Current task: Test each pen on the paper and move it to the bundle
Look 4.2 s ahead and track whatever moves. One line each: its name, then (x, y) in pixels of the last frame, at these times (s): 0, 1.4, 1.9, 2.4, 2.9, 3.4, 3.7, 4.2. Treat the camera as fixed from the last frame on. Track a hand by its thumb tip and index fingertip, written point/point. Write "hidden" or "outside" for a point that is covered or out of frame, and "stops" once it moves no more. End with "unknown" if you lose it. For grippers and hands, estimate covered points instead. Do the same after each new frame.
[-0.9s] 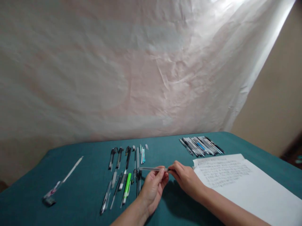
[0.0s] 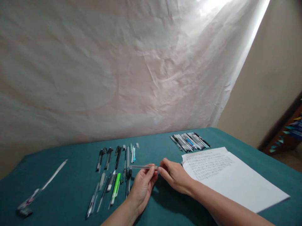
clear pen with black end: (145, 168) (145, 168) (144, 168) (153, 171) (184, 149) (235, 164) (238, 166) (240, 165)
left hand: (155, 168)/(154, 166) (154, 169)/(153, 167) (154, 169)/(154, 168) (158, 172)/(161, 177) (166, 177)/(173, 193) (206, 215)/(206, 195) (213, 220)/(207, 191) (210, 219)/(207, 192)
right hand: (159, 169)/(162, 173) (160, 171)/(160, 172) (160, 171)/(162, 175) (161, 167)/(157, 165) (181, 153)/(177, 152) (225, 160)/(221, 163) (226, 163)/(228, 170) (228, 164)/(230, 170)

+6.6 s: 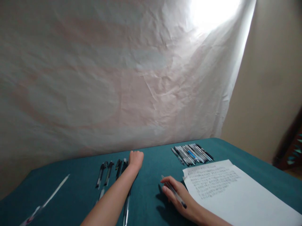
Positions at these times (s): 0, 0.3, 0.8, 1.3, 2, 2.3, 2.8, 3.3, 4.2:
clear pen with black end: (174, 191) (174, 193) (176, 201) (176, 196) (176, 197) (177, 198) (166, 180) (170, 161) (170, 155)
small clear pen cap: hidden (147, 156) (158, 177) (160, 176) (162, 179) (162, 180) (152, 175) (159, 152) hidden
right hand: (166, 189)/(163, 186) (166, 190)/(162, 185) (169, 196)/(167, 194) (169, 192)/(167, 191) (168, 191)/(168, 194) (169, 191)/(169, 195) (171, 180)/(170, 183) (176, 165)/(177, 169) (164, 163)/(164, 162)

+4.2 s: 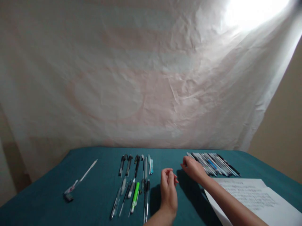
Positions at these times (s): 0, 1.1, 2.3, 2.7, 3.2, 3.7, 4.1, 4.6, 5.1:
teal and white pen: (152, 166) hidden (179, 174) (178, 176) (171, 171) (180, 180) (180, 177) (174, 175) (167, 171)
white ink refill: (150, 168) (166, 160) (174, 171) (171, 167) (176, 184) (191, 154) (186, 157) (170, 161) (163, 160)
left hand: (172, 172)/(173, 172) (177, 177)/(179, 176) (173, 174)/(170, 171) (175, 171)/(178, 172) (166, 167)/(168, 170) (180, 174)/(181, 173) (183, 176)/(184, 175) (174, 173)/(176, 173) (166, 170)/(169, 172)
right hand: (184, 165)/(183, 164) (166, 172)/(166, 175) (184, 181)/(183, 180) (178, 180)/(177, 179) (190, 196)/(183, 194) (189, 163)/(186, 164) (184, 165)/(182, 168) (175, 161)/(175, 167) (150, 159)/(148, 158)

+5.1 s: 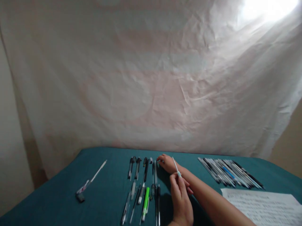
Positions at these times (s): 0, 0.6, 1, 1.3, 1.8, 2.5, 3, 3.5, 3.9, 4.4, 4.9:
teal and white pen: (180, 178) (183, 178) (196, 183) (205, 190) (206, 189) (204, 188) (204, 188) (202, 187) (203, 187) (204, 186) (205, 188)
white ink refill: (176, 165) (178, 164) (199, 169) (209, 177) (211, 176) hidden hidden hidden hidden hidden hidden
translucent pen tip section: (158, 163) (163, 160) (202, 156) (224, 158) (222, 160) (210, 172) (211, 174) (209, 174) (213, 174) (208, 175) (210, 178)
left hand: (180, 177)/(184, 179) (181, 177)/(185, 178) (197, 184)/(199, 185) (206, 191)/(207, 191) (208, 191)/(209, 192) (206, 191)/(207, 190) (207, 191)/(208, 191) (205, 189)/(205, 188) (206, 190)/(206, 190) (205, 188)/(206, 188) (206, 189)/(207, 191)
right hand: (160, 162)/(157, 161) (164, 164)/(163, 161) (200, 159)/(199, 161) (222, 161)/(219, 164) (220, 164)/(217, 164) (209, 176)/(209, 177) (208, 179)/(209, 180) (211, 179)/(204, 173) (209, 175)/(212, 179) (211, 174)/(207, 173) (210, 174)/(206, 175)

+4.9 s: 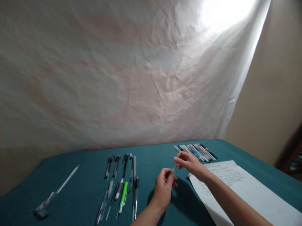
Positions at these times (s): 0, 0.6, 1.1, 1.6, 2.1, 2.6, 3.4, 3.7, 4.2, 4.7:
teal and white pen: (173, 171) (171, 170) (172, 170) (172, 171) (171, 170) (170, 166) (178, 168) (178, 167) (231, 156) (254, 181)
translucent pen tip section: (176, 161) (174, 161) (174, 161) (174, 163) (174, 162) (171, 155) (174, 153) (174, 154) (217, 156) (234, 183)
left hand: (173, 172)/(175, 173) (172, 171)/(174, 173) (173, 172)/(174, 173) (173, 172)/(173, 175) (173, 172)/(173, 175) (171, 170)/(169, 169) (186, 186)/(186, 178) (187, 185)/(187, 178) outside/(221, 209) outside/(220, 211)
right hand: (175, 158)/(174, 160) (176, 157)/(171, 156) (176, 156)/(173, 158) (174, 156)/(173, 160) (174, 155)/(171, 158) (169, 165)/(166, 157) (175, 159)/(171, 158) (175, 158)/(170, 156) (219, 157)/(213, 156) (237, 179)/(239, 184)

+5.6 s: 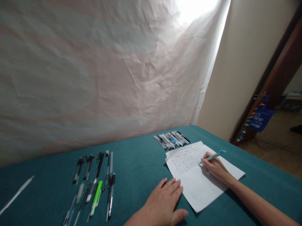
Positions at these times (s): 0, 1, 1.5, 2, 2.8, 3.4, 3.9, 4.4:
teal and white pen: (212, 158) (183, 179) (163, 169) (152, 162) (154, 142) (158, 147) stops
translucent pen tip section: (202, 163) (173, 162) (156, 152) (144, 153) (151, 140) (153, 141) stops
clear pen barrel with black grip: (111, 196) (111, 196) (111, 196) (111, 196) (111, 196) (111, 184) (116, 183) (118, 190)
left hand: (188, 216)/(186, 189) (184, 210)/(181, 182) (171, 192)/(171, 182) (165, 185)/(163, 173) (165, 189)/(165, 177) (123, 207)/(123, 200) (104, 204)/(113, 194) (111, 199)/(116, 194)
right hand: (203, 159)/(206, 163) (174, 170)/(171, 169) (157, 162)/(155, 161) (149, 161)/(149, 158) (155, 143)/(155, 141) (129, 180)/(128, 180) (128, 183)/(126, 186) (135, 171)/(132, 171)

